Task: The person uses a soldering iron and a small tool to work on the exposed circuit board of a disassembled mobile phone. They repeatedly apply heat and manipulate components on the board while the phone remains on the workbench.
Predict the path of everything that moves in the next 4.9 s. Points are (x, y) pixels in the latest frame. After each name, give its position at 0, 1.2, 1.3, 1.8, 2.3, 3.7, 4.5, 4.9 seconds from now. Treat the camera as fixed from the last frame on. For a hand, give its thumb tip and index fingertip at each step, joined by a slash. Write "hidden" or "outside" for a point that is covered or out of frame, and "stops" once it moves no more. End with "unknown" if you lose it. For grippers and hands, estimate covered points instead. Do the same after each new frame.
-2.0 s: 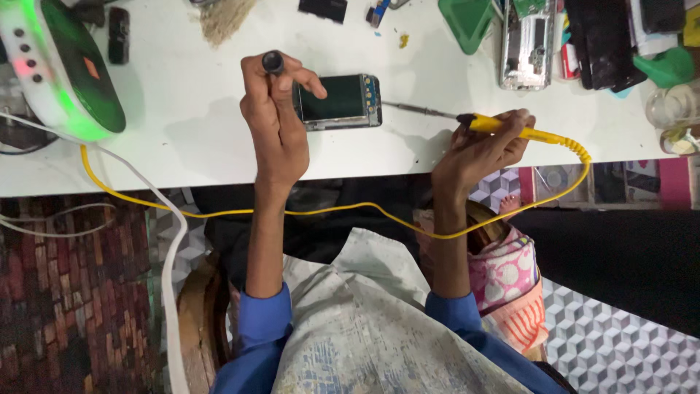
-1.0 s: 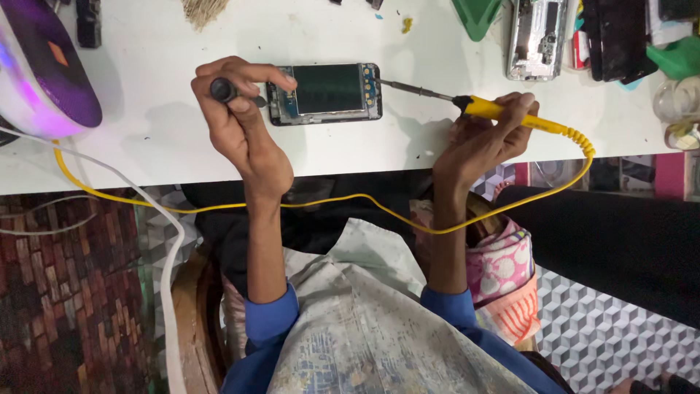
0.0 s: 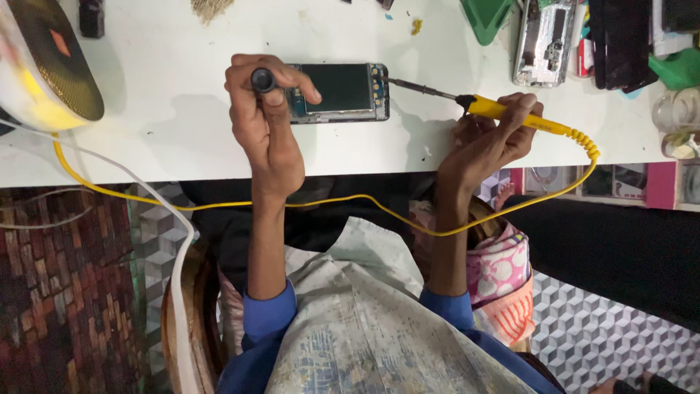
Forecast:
yellow soldering iron: (487, 107) (481, 47) (484, 24) (486, 28) (482, 73) (476, 118) (398, 124) (401, 129)
small black and green screwdriver: (271, 86) (261, 83) (259, 66) (266, 48) (273, 61) (223, 70) (202, 74) (211, 75)
left hand: (275, 90)/(288, 85) (268, 87)/(283, 81) (263, 74)/(281, 66) (268, 48)/(286, 53) (279, 61)/(292, 64) (222, 64)/(223, 50) (194, 73)/(190, 50) (205, 70)/(201, 52)
right hand: (532, 105)/(500, 109) (461, 17)/(452, 3) (466, 13)/outside (473, 32)/outside (540, 61)/(497, 58) (520, 134)/(501, 113) (432, 141)/(422, 120) (439, 150)/(427, 131)

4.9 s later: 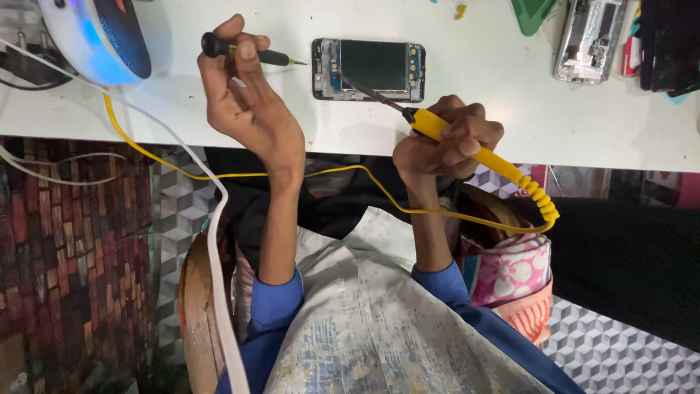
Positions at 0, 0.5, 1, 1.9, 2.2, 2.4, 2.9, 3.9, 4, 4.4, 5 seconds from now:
yellow soldering iron: (433, 126) (429, 131) (426, 131) (422, 132) (424, 133) (468, 121) (544, 126) (529, 107) (527, 109) (527, 107) (523, 112)
small black and green screwdriver: (249, 53) (250, 52) (245, 52) (245, 51) (248, 55) (254, 57) (296, 44) (306, 66) (308, 68) (308, 68) (314, 72)
left hand: (244, 47)/(241, 29) (247, 47)/(241, 23) (243, 45)/(242, 29) (244, 46)/(242, 32) (246, 49)/(241, 31) (250, 51)/(247, 32) (303, 41)/(307, 21) (321, 55)/(321, 54) (323, 58)/(323, 57) (323, 59)/(326, 55) (331, 65)/(331, 59)
right hand: (472, 150)/(459, 130) (467, 154)/(453, 135) (460, 163)/(450, 140) (455, 154)/(445, 138) (451, 155)/(444, 141) (499, 134)/(488, 118) (592, 156)/(572, 131) (588, 104)/(544, 109) (585, 102)/(542, 109) (588, 98)/(542, 110) (579, 109)/(535, 114)

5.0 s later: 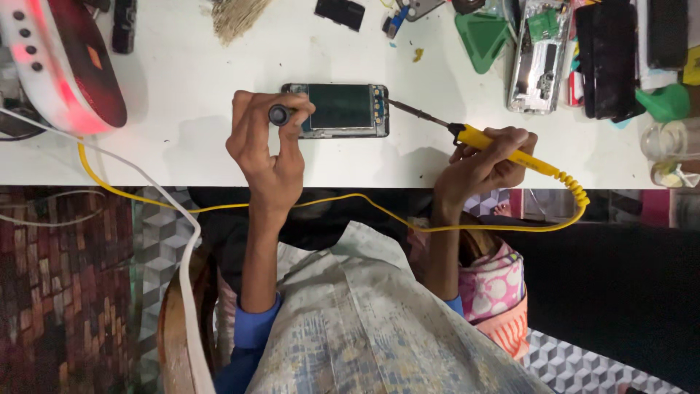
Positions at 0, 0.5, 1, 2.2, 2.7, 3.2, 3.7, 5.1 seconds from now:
yellow soldering iron: (477, 138) (477, 136) (480, 139) (477, 142) (486, 143) (484, 146) (486, 140) (520, 141)
small black and green screwdriver: (288, 113) (290, 116) (288, 113) (288, 115) (289, 116) (287, 116) (295, 97) (258, 123)
left hand: (302, 106)/(302, 101) (305, 107)/(305, 106) (302, 104)/(304, 102) (300, 105)/(307, 98) (304, 105)/(307, 100) (299, 108)/(305, 102) (302, 98)/(313, 99) (258, 118)/(264, 113)
right hand: (522, 135)/(488, 139) (519, 129)/(487, 135) (530, 133)/(492, 140) (524, 139)/(488, 143) (541, 138)/(498, 145) (533, 144)/(494, 148) (528, 120)/(491, 138) (570, 153)/(536, 138)

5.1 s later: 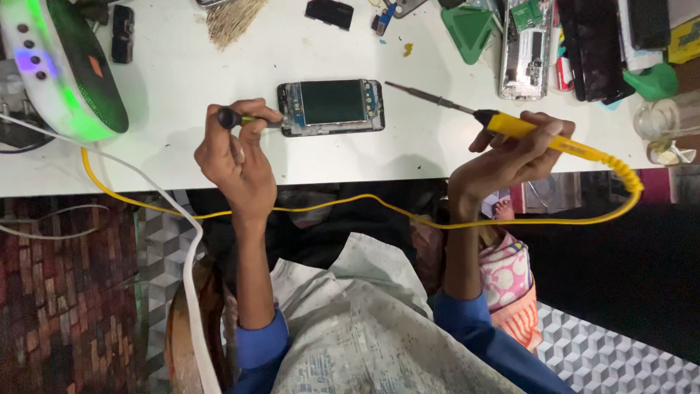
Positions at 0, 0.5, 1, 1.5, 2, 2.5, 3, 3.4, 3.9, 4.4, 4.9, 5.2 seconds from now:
yellow soldering iron: (507, 124) (490, 125) (473, 27) outside outside outside (484, 55) (493, 115) (482, 138) (486, 135) stops
small black and green screwdriver: (250, 119) (255, 128) (223, 129) (235, 122) (237, 128) (227, 119) (214, 65) (221, 88) (237, 117) (305, 94) (362, 63) (383, 54)
left hand: (251, 115)/(256, 109) (259, 121)/(269, 126) (218, 128)/(231, 125) (231, 117)/(226, 113) (237, 122)/(237, 118) (233, 111)/(234, 109) (208, 52)/(224, 55) (219, 81)/(232, 88) (235, 112)/(251, 114) (308, 87)/(318, 87) (371, 64)/(371, 63) (392, 65)/(378, 69)
right hand: (556, 132)/(524, 121) (534, 128)/(503, 123) (495, 43)/(485, 23) outside outside outside (521, 87)/(503, 57) (545, 130)/(514, 114) (537, 135)/(499, 138) (523, 158)/(500, 135) (520, 156)/(503, 135) (516, 153)/(496, 137)

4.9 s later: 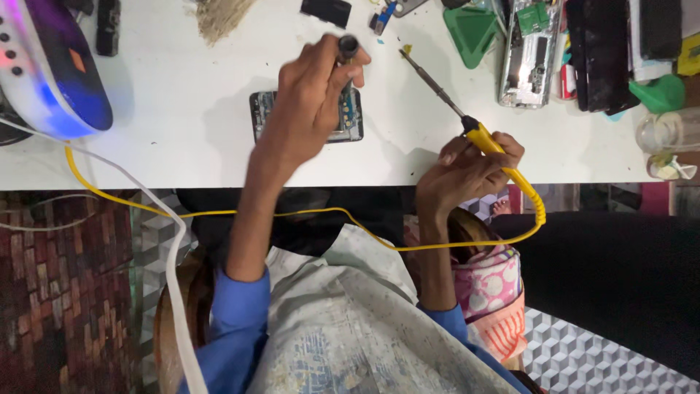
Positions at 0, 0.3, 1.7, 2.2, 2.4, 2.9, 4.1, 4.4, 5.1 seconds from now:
yellow soldering iron: (478, 134) (473, 135) (458, 156) stops
small black and green screwdriver: (346, 59) (369, 50) (353, 61) (351, 59) (352, 59) (355, 57) (369, 63) (371, 63) (388, 62)
left hand: (354, 61)/(356, 59) (378, 62)/(364, 66) (360, 74)/(364, 65) (363, 72)/(364, 64) (366, 71)/(365, 61) (367, 72)/(367, 60) (375, 74)/(373, 63) (381, 76)/(376, 66) (388, 70)/(390, 71)
right hand: (509, 160)/(493, 138) (505, 157)/(486, 140) (513, 154)/(482, 161) (510, 154)/(476, 158) (516, 150)/(476, 157) (506, 147)/(474, 156) (516, 144)/(481, 150) (516, 146)/(481, 150) (509, 145)/(476, 151)

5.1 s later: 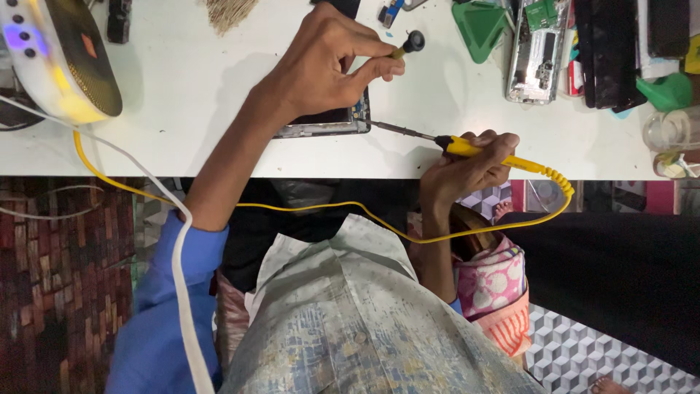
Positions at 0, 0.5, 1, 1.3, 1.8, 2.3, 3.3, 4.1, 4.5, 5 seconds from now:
yellow soldering iron: (464, 147) (464, 150) (454, 132) (464, 139) (468, 134) (470, 141) (458, 120) (476, 131) (507, 144) (488, 128)
small black and green screwdriver: (396, 55) (383, 45) (369, 38) (367, 35) (373, 43) (375, 40) (365, 37) (361, 48) (357, 48) hidden
left hand: (396, 62)/(398, 63) (386, 58)/(386, 57) (372, 51)/(375, 47) (369, 47)/(375, 43) (375, 58)/(378, 50) (374, 55)/(378, 48) (369, 46)/(369, 48) (370, 44)/(373, 44) (364, 44)/(369, 44) unknown
right hand: (514, 140)/(481, 146) (516, 143)/(482, 156) (504, 106)/(463, 128) (526, 132)/(489, 135) (523, 122)/(492, 145) (528, 131)/(496, 149) (505, 98)/(473, 117) (535, 139)/(492, 130) (530, 161)/(508, 147) (511, 130)/(497, 122)

